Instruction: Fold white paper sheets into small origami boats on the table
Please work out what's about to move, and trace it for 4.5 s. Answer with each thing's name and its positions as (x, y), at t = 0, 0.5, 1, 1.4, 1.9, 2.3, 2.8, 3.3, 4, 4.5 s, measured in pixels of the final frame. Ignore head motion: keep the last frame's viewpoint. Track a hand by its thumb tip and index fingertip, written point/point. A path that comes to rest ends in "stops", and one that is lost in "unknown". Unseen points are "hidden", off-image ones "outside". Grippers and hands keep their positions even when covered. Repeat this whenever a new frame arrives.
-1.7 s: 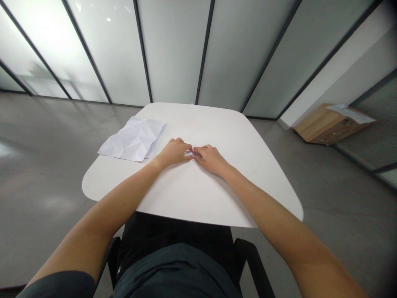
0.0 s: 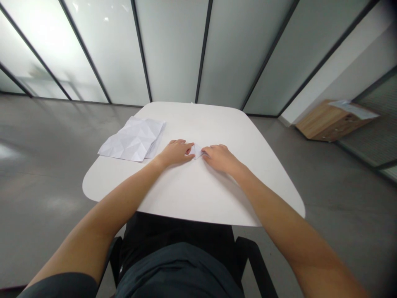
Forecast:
left hand: (194, 156)/(192, 152) (194, 156)/(194, 149) (194, 157)/(188, 155) (193, 156)/(188, 155) (186, 149)/(189, 151) (188, 153)/(189, 152) (187, 149)/(190, 149) (188, 150)/(192, 144) (189, 151)/(192, 151) (191, 150)/(193, 149)

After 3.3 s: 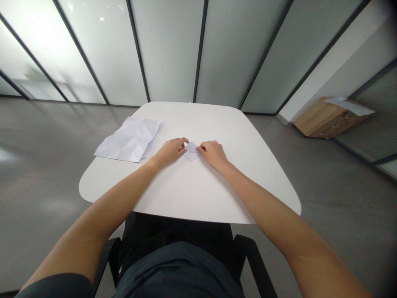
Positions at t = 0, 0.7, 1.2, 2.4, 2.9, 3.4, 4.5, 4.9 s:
left hand: (185, 149)/(189, 143) (186, 150)/(189, 151) (188, 149)/(190, 148) (181, 149)/(188, 149) (181, 149)/(182, 151) (186, 151)/(185, 149) (187, 147)/(187, 142) (183, 146)/(186, 145)

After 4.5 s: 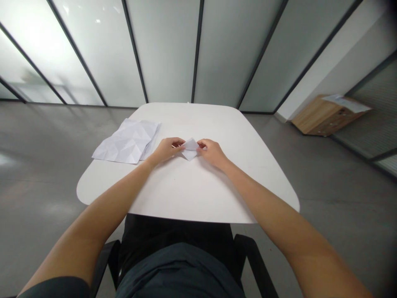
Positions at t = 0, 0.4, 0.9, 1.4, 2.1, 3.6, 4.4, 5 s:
left hand: (184, 148)/(185, 143) (181, 146)/(184, 146) (186, 153)/(188, 152) (186, 152)/(186, 153) (184, 150)/(184, 148) (182, 150)/(188, 149) (178, 151)/(188, 149) (181, 149)/(185, 150)
right hand: (199, 149)/(195, 146) (199, 146)/(194, 146) (197, 153)/(192, 153) (195, 153)/(191, 153) (194, 150)/(193, 149) stops

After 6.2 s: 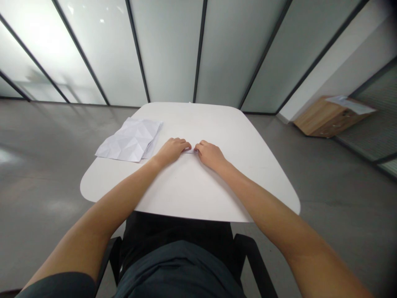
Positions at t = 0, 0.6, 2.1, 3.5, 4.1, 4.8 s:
left hand: (184, 149)/(190, 149) (190, 151)/(189, 149) (190, 152)/(190, 147) (188, 150)/(189, 149) (188, 153)/(189, 152) (189, 156)/(190, 143)
right hand: (199, 150)/(195, 151) (192, 151)/(192, 148) (192, 154)/(196, 152) (190, 155)/(188, 153) (193, 155)/(187, 157) (196, 154)/(191, 156)

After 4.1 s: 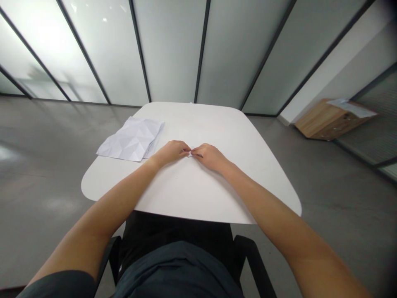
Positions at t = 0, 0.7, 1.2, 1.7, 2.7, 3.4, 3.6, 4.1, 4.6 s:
small folded white paper boat: (190, 153) (190, 151) (191, 148) (192, 148) (192, 146) stops
left hand: (189, 153)/(191, 152) (190, 156)/(191, 143) (191, 157)/(193, 140) (191, 145)/(193, 144) (184, 138)/(185, 138) (190, 148)/(179, 138) (190, 148)/(180, 138) (192, 147)/(188, 136) (188, 146)/(186, 137)
right hand: (194, 155)/(189, 157) (198, 155)/(192, 156) (197, 150)/(194, 145) (197, 147)/(194, 146) (199, 147)/(200, 145) (199, 146)/(201, 144) (195, 150)/(202, 144) (195, 148)/(202, 142) (198, 148)/(200, 145)

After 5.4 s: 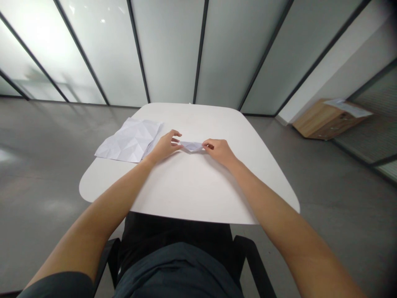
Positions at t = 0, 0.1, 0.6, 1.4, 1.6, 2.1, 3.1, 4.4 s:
small folded white paper boat: (192, 147) (199, 140) (252, 133) stops
creased white paper sheet: (128, 140) (128, 140) (128, 140) (128, 140) (128, 140) (128, 140) (128, 140) (178, 149)
left hand: (183, 147)/(181, 138) (182, 147)/(180, 139) (182, 150)/(182, 147) (183, 151)/(183, 150) (183, 151)/(183, 150) (182, 151)/(183, 151) (154, 141)/(153, 135) (198, 161)/(204, 155)
right hand: (204, 147)/(201, 147) (212, 143)/(208, 142) (261, 138)/(258, 135) (260, 138)/(259, 133) (260, 139)/(264, 130) (216, 140)/(216, 133) (205, 149)/(206, 140) (201, 148)/(199, 141)

